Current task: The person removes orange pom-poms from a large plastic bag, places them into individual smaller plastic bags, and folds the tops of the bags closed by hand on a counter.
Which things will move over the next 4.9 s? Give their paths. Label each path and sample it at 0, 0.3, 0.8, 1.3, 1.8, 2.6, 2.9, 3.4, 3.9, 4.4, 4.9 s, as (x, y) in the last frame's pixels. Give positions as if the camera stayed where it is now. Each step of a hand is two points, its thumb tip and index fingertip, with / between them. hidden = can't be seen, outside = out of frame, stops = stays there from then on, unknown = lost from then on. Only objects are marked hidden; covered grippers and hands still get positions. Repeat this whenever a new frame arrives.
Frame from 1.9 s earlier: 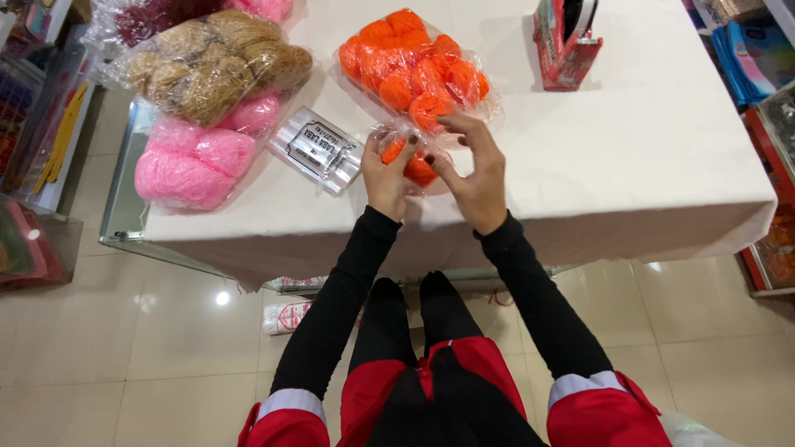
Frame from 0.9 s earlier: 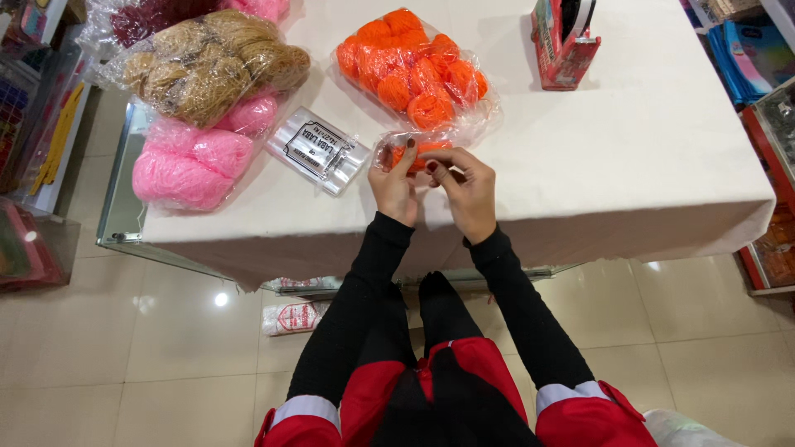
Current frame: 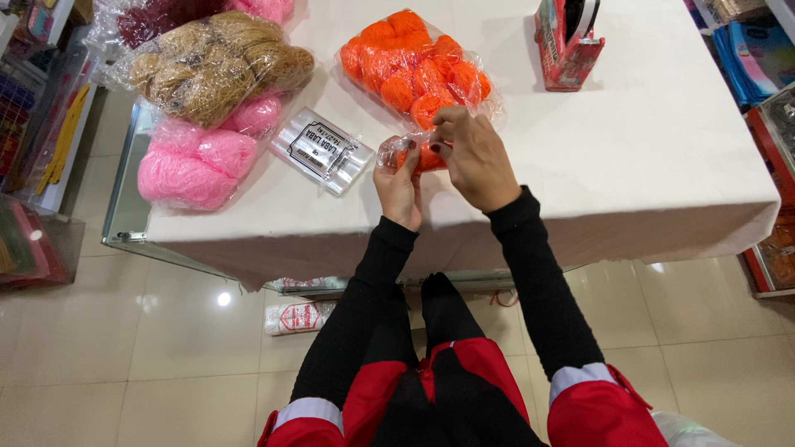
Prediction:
orange yarn ball in a small clear bag: (416, 155) (413, 155) (415, 157) (417, 154) (414, 171) (419, 183) (421, 185) (416, 183) stops
left hand: (421, 143)/(408, 139) (418, 143)/(404, 141) (419, 145)/(404, 145) (420, 145)/(398, 140) (426, 165)/(408, 124) (410, 152)/(412, 141) (408, 153)/(419, 155) (409, 156)/(419, 149) (406, 155)/(417, 135) stops
right hand: (431, 145)/(437, 127) (431, 140)/(428, 123) (426, 142)/(432, 118) (427, 135)/(451, 104) (438, 132)/(429, 107) (428, 158)/(425, 145) (432, 158)/(427, 151) (424, 167)/(420, 144) (431, 163)/(423, 143) (429, 156)/(425, 144) (427, 151)/(426, 132)

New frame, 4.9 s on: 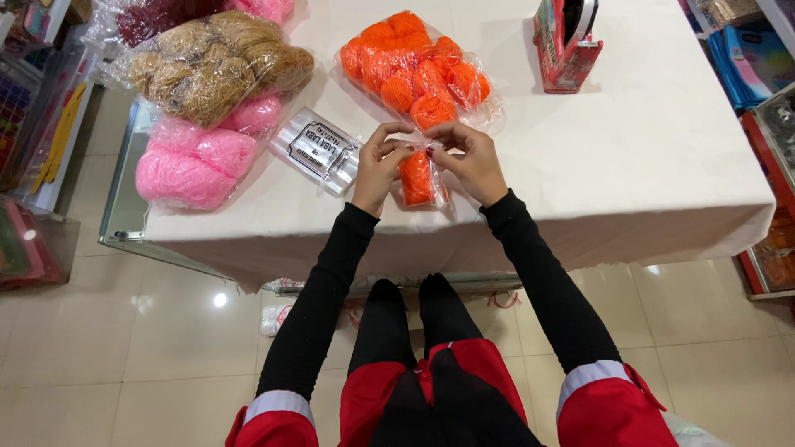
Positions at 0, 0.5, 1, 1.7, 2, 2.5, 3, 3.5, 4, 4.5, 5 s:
orange yarn ball in a small clear bag: (417, 176) (419, 171) (430, 169) (434, 157) (436, 158) (439, 161) (438, 165) (431, 164) (420, 167) (423, 164) (417, 167)
left hand: (410, 151)/(411, 132) (405, 152)/(412, 148) (412, 155)/(415, 146) (409, 168)/(425, 141) (414, 175)/(419, 142) (423, 178)/(423, 146) (420, 181)/(423, 149) (418, 182)/(418, 144) (419, 181)/(417, 145) (416, 181)/(414, 143) (411, 181)/(415, 146)
right hand: (426, 149)/(426, 130) (430, 153)/(430, 134) (440, 140)/(433, 134) (430, 121)/(432, 105) (599, 27)/(600, 15) (586, 33)/(587, 36) (580, 81)/(573, 89) (448, 157)/(433, 129) (422, 166)/(420, 149) (420, 160)/(435, 151) (424, 163)/(420, 149)

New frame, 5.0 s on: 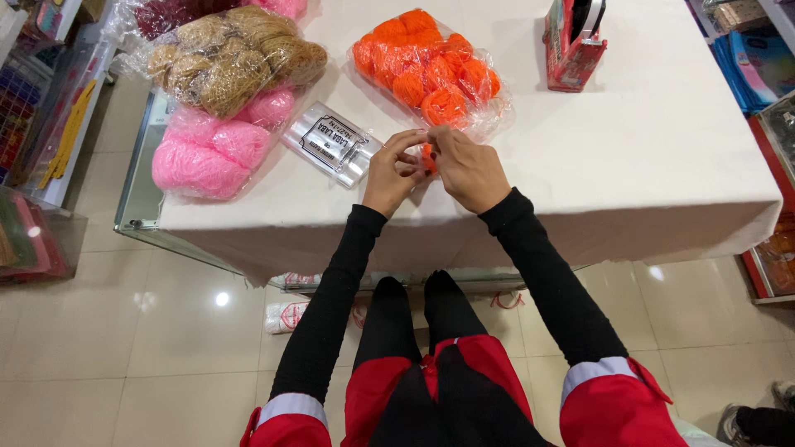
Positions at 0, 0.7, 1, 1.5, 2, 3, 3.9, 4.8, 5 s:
orange yarn ball in a small clear bag: (431, 158) (439, 154) (443, 152) (442, 153) (452, 155) (441, 165) (595, 127) stops
left hand: (425, 173)/(429, 137) (430, 170)/(429, 134) (430, 170)/(429, 134) (426, 171)/(434, 136) (440, 173)/(432, 129) (423, 153)/(416, 146) (407, 143)/(411, 131) (404, 143)/(399, 101) (406, 148)/(414, 99)
right hand: (437, 154)/(434, 140) (429, 154)/(448, 138) (429, 159)/(454, 135) (423, 160)/(446, 136) (462, 152)/(463, 129) (439, 165)/(447, 141) (532, 101)/(531, 93) (443, 127)/(445, 106) (439, 137)/(450, 96)

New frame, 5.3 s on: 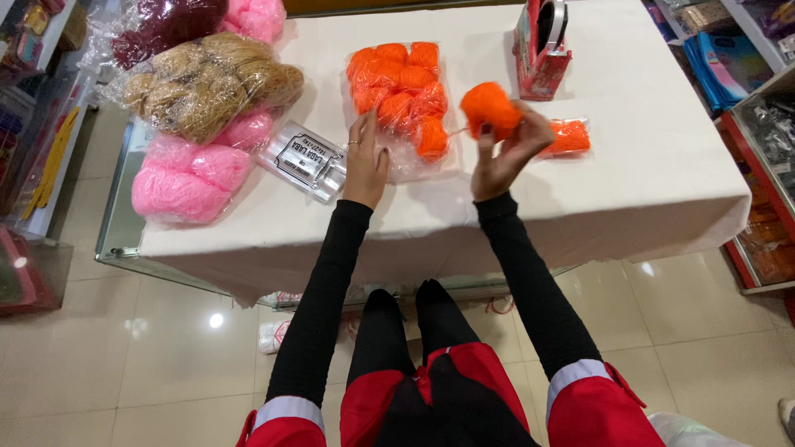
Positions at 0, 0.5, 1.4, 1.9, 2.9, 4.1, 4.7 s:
orange yarn ball: (491, 110) (467, 138) stops
small clear plastic bag: hidden hidden hidden (346, 201) (538, 231) (435, 177) (409, 152)
left hand: (383, 152)/(376, 107) (330, 184)/(317, 168) (333, 196)/(312, 165) (334, 187)/(316, 161) (334, 181)/(326, 157) (407, 128)/(409, 115) (402, 113)/(409, 99)
right hand: (482, 129)/(530, 113) (422, 155)/(428, 146) (330, 190)/(321, 191) (346, 198)/(330, 194) (611, 163)/(607, 168) (443, 133)/(442, 116) (429, 132)/(425, 103)

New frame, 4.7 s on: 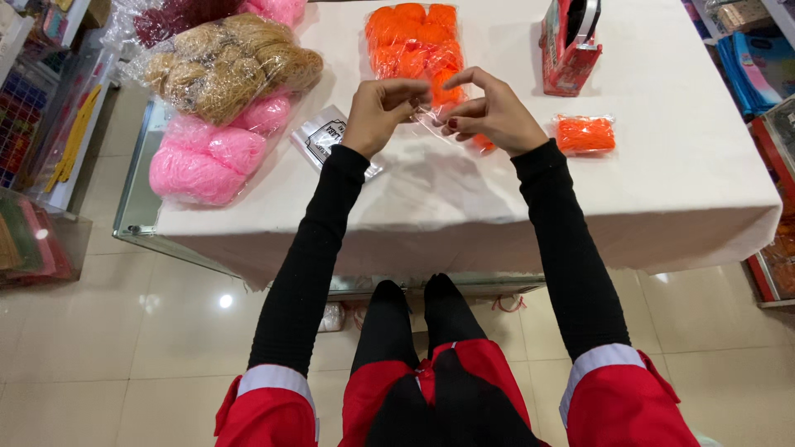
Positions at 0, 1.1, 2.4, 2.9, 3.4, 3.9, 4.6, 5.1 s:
orange yarn ball: (486, 139) (486, 139) (486, 139) (486, 139) (486, 139) (486, 139) (482, 136) (444, 111)
small clear plastic bag: (429, 143) (423, 82) (411, 87) (435, 66) (416, 80) (454, 67) (428, 105) (450, 68)
left hand: (423, 103)/(431, 88) (415, 47)/(405, 61) (405, 75)/(395, 90) (403, 71)/(391, 81) (406, 87)/(392, 83) (395, 107)/(427, 73) (372, 114)/(378, 101) (419, 142)/(416, 106)
right hand: (450, 123)/(447, 93) (435, 67)/(439, 74) (401, 91)/(403, 71) (397, 70)/(416, 43) (425, 90)/(443, 57) (416, 132)/(418, 110) (477, 170)/(486, 119) (462, 115)/(489, 82)

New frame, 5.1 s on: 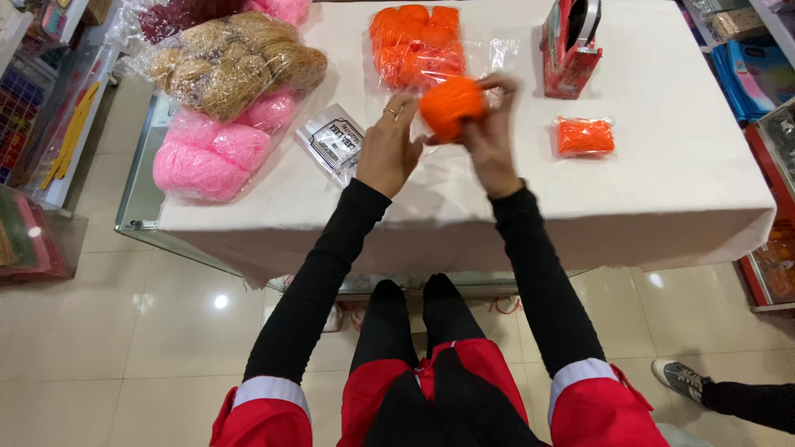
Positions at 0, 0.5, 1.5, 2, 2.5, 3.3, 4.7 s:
orange yarn ball: (452, 108) (429, 132) (413, 159) (417, 156) (421, 151) (423, 152) (422, 132)
small clear plastic bag: (453, 68) (433, 98) (420, 156) (419, 151) (421, 146) (423, 147) (424, 122)
left hand: (422, 141)/(419, 106) (413, 154)/(416, 99) (429, 178)/(421, 135) (437, 177)/(416, 123) (443, 170)/(419, 120) (446, 172)/(417, 121) (426, 148)/(412, 90)
right hand: (466, 115)/(493, 82) (422, 147)/(431, 113) (486, 126)/(453, 86) (447, 127)/(444, 110) (449, 134)/(431, 118) (440, 131)/(420, 126) (411, 152)/(404, 113)

